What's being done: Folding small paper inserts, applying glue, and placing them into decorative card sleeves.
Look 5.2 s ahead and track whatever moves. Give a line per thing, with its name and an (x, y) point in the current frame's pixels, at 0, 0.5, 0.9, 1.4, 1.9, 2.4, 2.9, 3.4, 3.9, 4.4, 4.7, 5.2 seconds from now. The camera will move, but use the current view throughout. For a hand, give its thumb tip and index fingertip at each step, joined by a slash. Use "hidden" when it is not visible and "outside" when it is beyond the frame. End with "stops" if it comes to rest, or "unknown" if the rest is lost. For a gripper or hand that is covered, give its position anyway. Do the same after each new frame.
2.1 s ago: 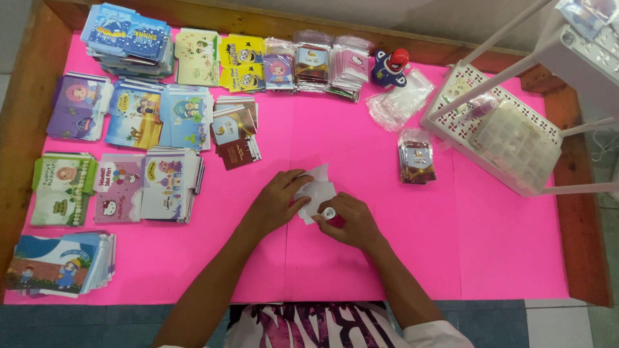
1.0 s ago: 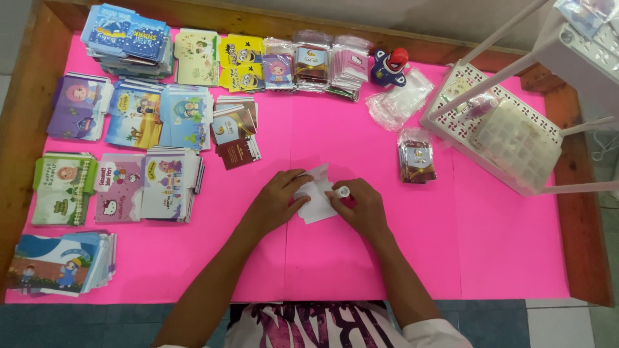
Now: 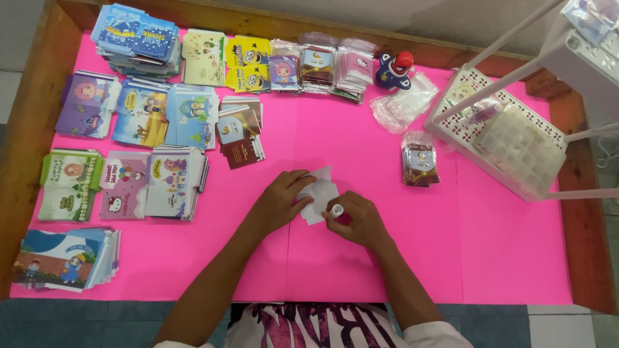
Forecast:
small glue bottle: (337, 211) (362, 173) (343, 130) (337, 103) stops
left hand: (311, 197)/(314, 179) (310, 196)/(312, 188) (319, 230)/(317, 201) (317, 224)/(321, 207) (319, 209)/(321, 203) (316, 209)/(319, 200) (317, 210)/(320, 201) (318, 211)/(320, 203) (317, 213)/(317, 211) (318, 215)/(317, 213) (309, 215)/(317, 211) (303, 216)/(318, 203)
right hand: (324, 214)/(327, 209) (354, 175)/(370, 164) (336, 135)/(349, 124) (326, 114)/(351, 98) (338, 203)/(339, 196) (333, 210)/(336, 207) (333, 211)/(336, 208) (333, 212)/(336, 208) (332, 211)/(335, 208) (332, 212)/(336, 208) (332, 212)/(336, 208) (331, 203)/(332, 195)

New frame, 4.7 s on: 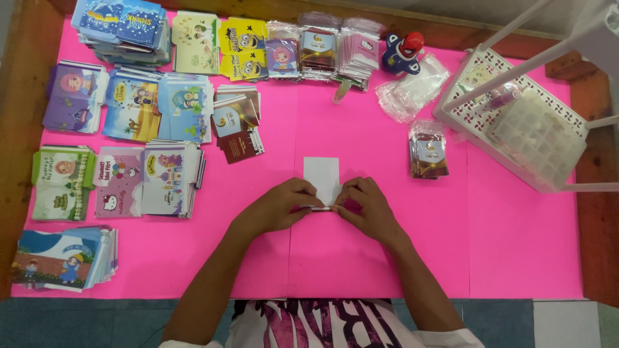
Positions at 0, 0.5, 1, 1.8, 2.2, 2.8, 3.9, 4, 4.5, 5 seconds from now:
left hand: (311, 211)/(319, 207) (305, 212)/(320, 198) (305, 213)/(322, 195) (303, 213)/(321, 193) (304, 212)/(321, 193) (303, 213)/(321, 193) (296, 213)/(323, 189) (296, 213)/(323, 189) (296, 213)/(322, 191) (310, 204)/(323, 194)
right hand: (334, 207)/(339, 204) (333, 200)/(335, 191) (312, 215)/(322, 221) (331, 214)/(334, 223) (343, 213)/(348, 222) (324, 210)/(327, 220) (327, 212)/(332, 220) (333, 214)/(338, 220) (349, 214)/(351, 219) (359, 204)/(358, 201)

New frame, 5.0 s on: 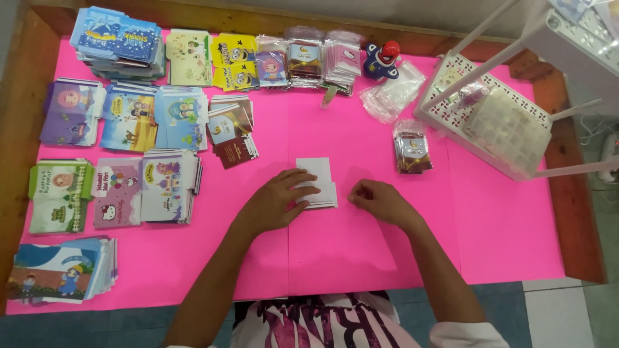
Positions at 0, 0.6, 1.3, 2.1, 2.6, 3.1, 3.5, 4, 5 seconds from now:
maroon paper envelope with white inside: (315, 184) (311, 200) (310, 198) (309, 208) stops
left hand: (307, 203)/(318, 192) (311, 197)/(306, 192) (310, 192)/(310, 173) (305, 188)/(308, 184) (305, 190)/(307, 191) (307, 192)/(307, 190) stops
right hand: (353, 201)/(351, 199) (324, 182)/(328, 168) (325, 190)/(325, 178) (328, 191)/(324, 185) (332, 191)/(329, 190) (334, 193)/(330, 191) (324, 195)/(320, 186) stops

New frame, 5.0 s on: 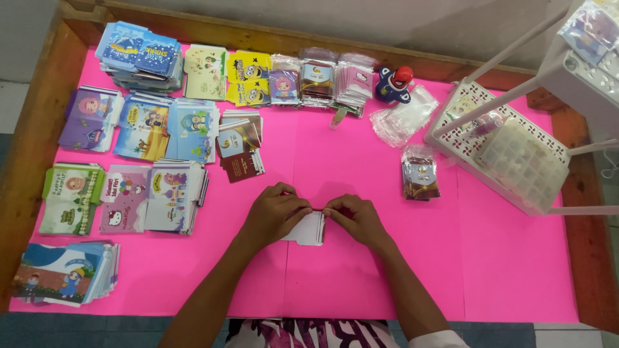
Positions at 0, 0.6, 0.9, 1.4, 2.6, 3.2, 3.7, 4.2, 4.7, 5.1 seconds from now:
left hand: (308, 208)/(310, 205) (308, 209)/(310, 206) (309, 208)/(312, 206) (309, 209)/(312, 208) (310, 216)/(311, 212) (309, 205)/(308, 203) (303, 202)/(300, 199) stops
right hand: (327, 213)/(325, 209) (326, 216)/(325, 211) (328, 217)/(328, 212) (330, 212)/(328, 211) (325, 214)/(324, 211) (324, 218)/(324, 213) (322, 218)/(311, 210) (326, 222)/(316, 215) (332, 230)/(321, 218) (329, 233)/(314, 211)

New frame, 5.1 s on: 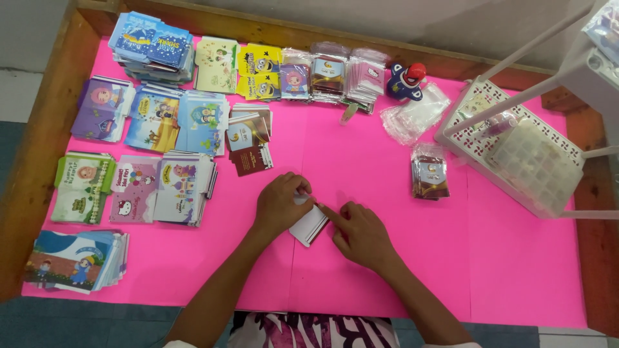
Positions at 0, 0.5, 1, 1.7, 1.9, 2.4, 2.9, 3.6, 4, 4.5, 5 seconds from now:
maroon paper envelope with white inside: (308, 222) (308, 222) (307, 222) (329, 220) (325, 221) (320, 220) (316, 199) (333, 190) (335, 194) (335, 189) (335, 187)
left hand: (311, 200)/(307, 194) (312, 199)/(308, 193) (314, 201)/(312, 202) (320, 206)/(321, 197) (316, 201)/(317, 197) (309, 197)/(311, 194) (292, 179)/(295, 171) (316, 202)/(315, 181) (307, 195)/(316, 185) (316, 198)/(312, 193) (320, 200)/(319, 196)
right hand: (336, 229)/(322, 207) (343, 233)/(333, 219) (345, 221)/(342, 210) (337, 203)/(335, 198) (333, 207)/(331, 202) (336, 204)/(333, 198) (338, 207)/(328, 201) (348, 193)/(345, 191) (346, 193)/(359, 181) (335, 200)/(349, 179) (338, 198)/(350, 180)

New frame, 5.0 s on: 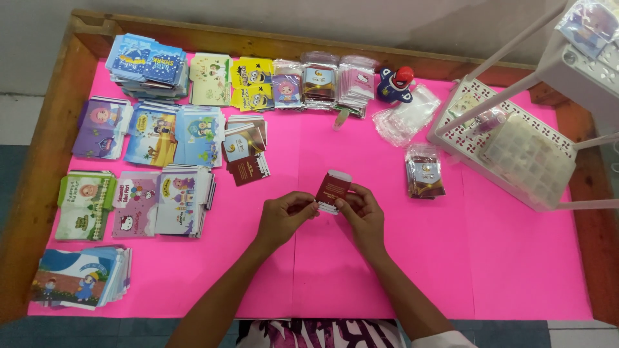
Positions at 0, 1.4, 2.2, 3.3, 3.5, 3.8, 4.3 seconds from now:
maroon paper envelope with white inside: (333, 191) (329, 186) (328, 190) (324, 199) (326, 202) (328, 207) (325, 211)
right hand: (336, 202)/(347, 184) (330, 205)/(340, 190) (333, 203)/(336, 197) stops

